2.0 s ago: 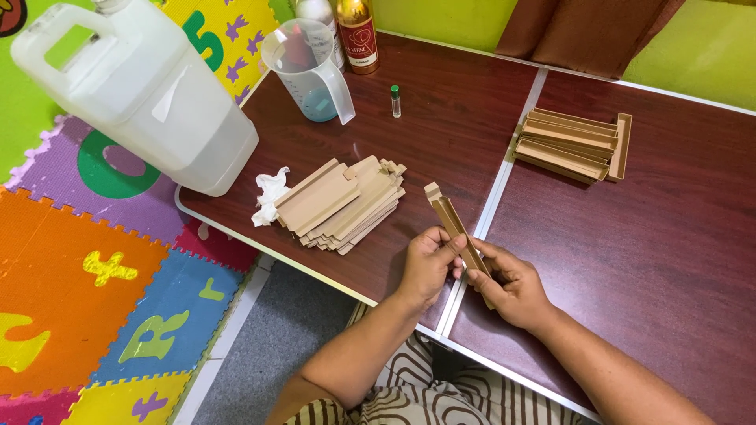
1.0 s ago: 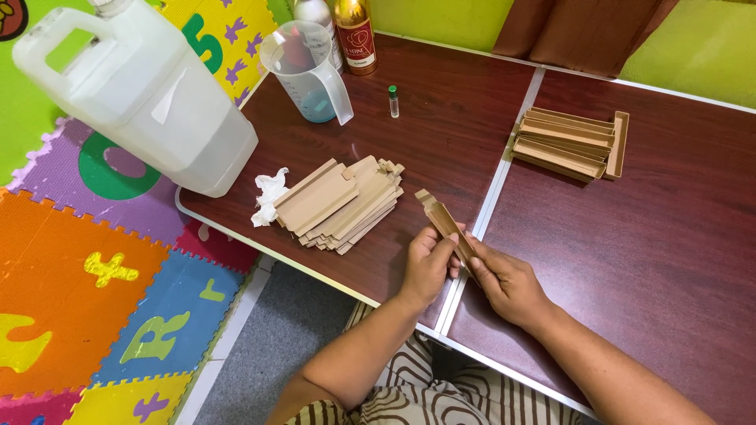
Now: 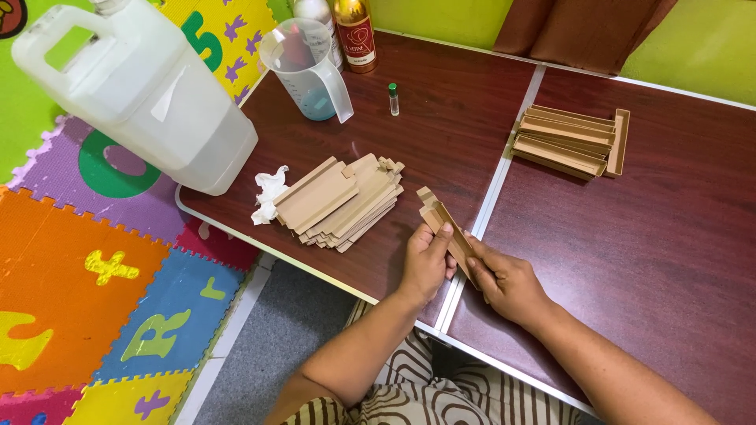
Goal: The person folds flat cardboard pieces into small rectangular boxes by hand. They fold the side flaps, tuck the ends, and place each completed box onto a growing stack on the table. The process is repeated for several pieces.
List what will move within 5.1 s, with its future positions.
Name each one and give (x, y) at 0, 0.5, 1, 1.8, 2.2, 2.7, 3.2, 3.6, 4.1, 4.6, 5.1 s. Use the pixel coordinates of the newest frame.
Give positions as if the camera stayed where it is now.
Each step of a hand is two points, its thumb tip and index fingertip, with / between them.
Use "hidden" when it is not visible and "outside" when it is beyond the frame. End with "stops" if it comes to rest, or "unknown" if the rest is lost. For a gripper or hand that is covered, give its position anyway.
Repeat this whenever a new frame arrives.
left hand: (448, 224)/(450, 236) (461, 232)/(459, 240) (460, 236)/(459, 242) (453, 236)/(463, 225) (463, 235)/(465, 226) (444, 220)/(444, 225) (454, 229)/(447, 227) (467, 238)/(460, 242) (460, 231)/(460, 248) (443, 221)/(455, 235) (433, 222)/(445, 221)
right hand: (470, 261)/(464, 237) (477, 266)/(467, 239) (475, 267)/(466, 243) (475, 267)/(466, 237) (473, 267)/(465, 237) (490, 261)/(478, 238) (467, 273)/(475, 242) (479, 260)/(481, 243) (477, 262)/(476, 248) stops

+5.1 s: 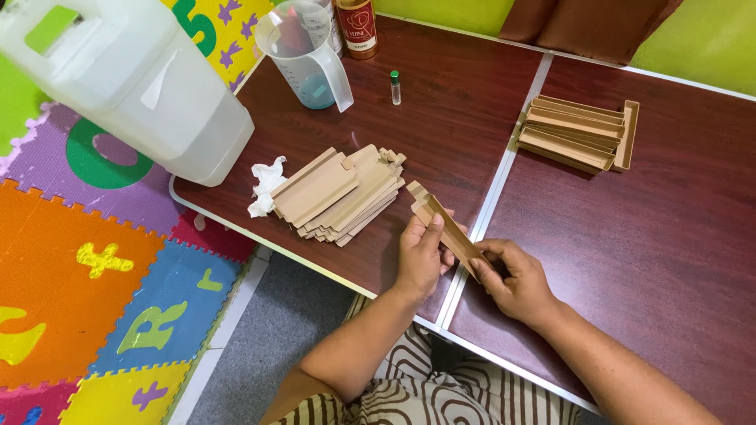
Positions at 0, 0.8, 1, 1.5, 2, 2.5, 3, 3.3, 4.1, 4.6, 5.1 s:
left hand: (435, 216)/(448, 215) (468, 233)/(469, 221) (474, 236)/(476, 231) (466, 239)/(465, 241) (464, 236)/(469, 224) (463, 238)/(467, 225) (426, 208)/(454, 202) (444, 213)/(455, 210) (424, 205)/(435, 203) (429, 209)/(442, 206) (435, 211)/(445, 208)
right hand: (476, 261)/(476, 244) (480, 260)/(480, 244) (482, 257)/(483, 241) (484, 256)/(480, 237) (478, 258)/(473, 241) (471, 265)/(471, 241) (471, 264)/(472, 243) (475, 265)/(474, 245) (484, 260)/(494, 248) (489, 256)/(491, 248) (496, 255)/(498, 247)

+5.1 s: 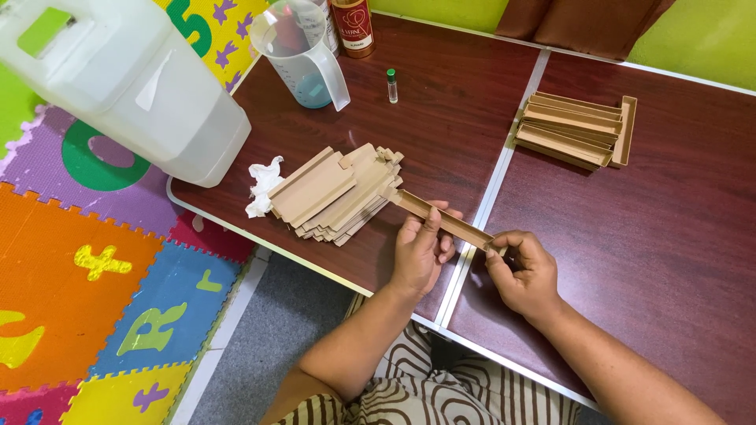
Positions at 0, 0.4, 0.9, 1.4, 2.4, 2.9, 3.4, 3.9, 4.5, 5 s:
brown cardboard box piece: (444, 221) (444, 222) (442, 221) (445, 224) (448, 230) (450, 229) (450, 230) (452, 230) (450, 228) (467, 235)
left hand: (432, 209)/(442, 206) (430, 210)/(439, 205) (429, 209)/(436, 205) (437, 211)/(445, 210) (448, 215)/(456, 216) (449, 220)/(457, 216) (452, 220)/(459, 218) (453, 217)/(460, 212) (452, 216)/(453, 203) (473, 234)/(476, 213)
right hand: (493, 252)/(496, 244) (492, 254)/(502, 237) (485, 259)/(504, 230) (484, 263)/(504, 235) (468, 281)/(473, 275) (463, 280)/(467, 275) (462, 285)/(471, 278) (455, 287)/(469, 285) (458, 280)/(468, 281) (494, 227)/(490, 202)

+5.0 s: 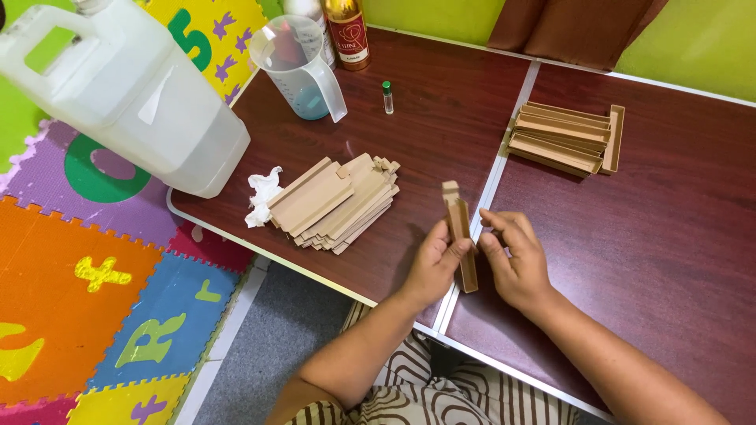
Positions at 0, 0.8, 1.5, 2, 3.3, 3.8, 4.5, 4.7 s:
brown cardboard box piece: (462, 242) (474, 247) (476, 248) (475, 253) (469, 263) stops
left hand: (467, 240)/(470, 220) (486, 258)/(462, 207) (486, 258)/(473, 225) (486, 261)/(479, 228) (475, 251)/(475, 227) (480, 250)/(474, 233) (473, 249)/(470, 232) (482, 250)/(480, 232)
right hand: (488, 234)/(483, 209) (487, 235)/(488, 220) (483, 237)/(487, 223) (483, 239)/(484, 228) (477, 238)/(477, 212) (478, 239)/(480, 227) stops

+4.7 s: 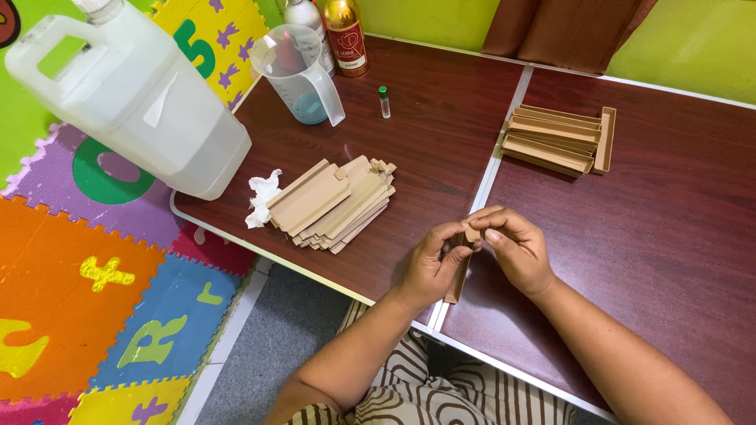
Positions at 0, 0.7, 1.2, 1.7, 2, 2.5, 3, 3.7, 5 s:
brown cardboard box piece: (459, 263) (459, 264) (463, 265) (464, 264) (464, 264) (461, 260) (463, 262) (454, 243) (453, 238)
left hand: (475, 248)/(473, 230) (471, 249)/(468, 230) (475, 253)/(472, 231) (479, 251)/(474, 225) (475, 252)/(470, 221) (471, 246)/(466, 210) (462, 245)/(459, 212) (441, 229)/(441, 204) (430, 218)/(433, 204)
right hand: (485, 231)/(474, 224) (473, 232)/(476, 224) (477, 230)/(482, 224) (479, 230)/(485, 218) (481, 231)/(489, 216) (477, 234)/(479, 223) (470, 236)/(470, 225) (449, 268)/(447, 213) (457, 264)/(449, 213)

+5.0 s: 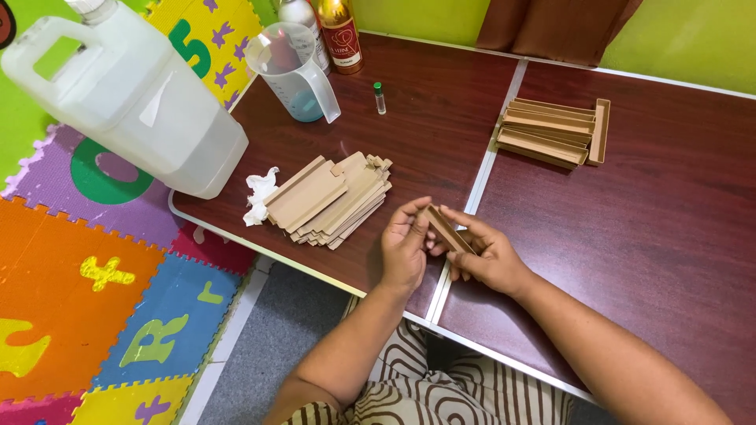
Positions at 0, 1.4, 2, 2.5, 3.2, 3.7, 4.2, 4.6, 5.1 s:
brown cardboard box piece: (449, 233) (497, 166) (489, 174) (485, 172) (494, 168) (500, 175) (492, 170) (497, 167) (496, 163)
left hand: (426, 214)/(428, 199) (465, 163)/(468, 148) (468, 174)/(473, 159) (465, 170)/(463, 151) (466, 169)/(457, 149) (458, 160)/(461, 154) (457, 162)/(454, 145) (454, 155)/(458, 146) (465, 168)/(461, 143)
right hand: (453, 259)/(444, 208) (524, 180)/(535, 162) (508, 188)/(513, 172) (512, 191)/(525, 166) (522, 179)/(530, 160) (527, 193)/(536, 164) (521, 185)/(532, 166) (529, 178)/(536, 162) (542, 164)/(538, 166)

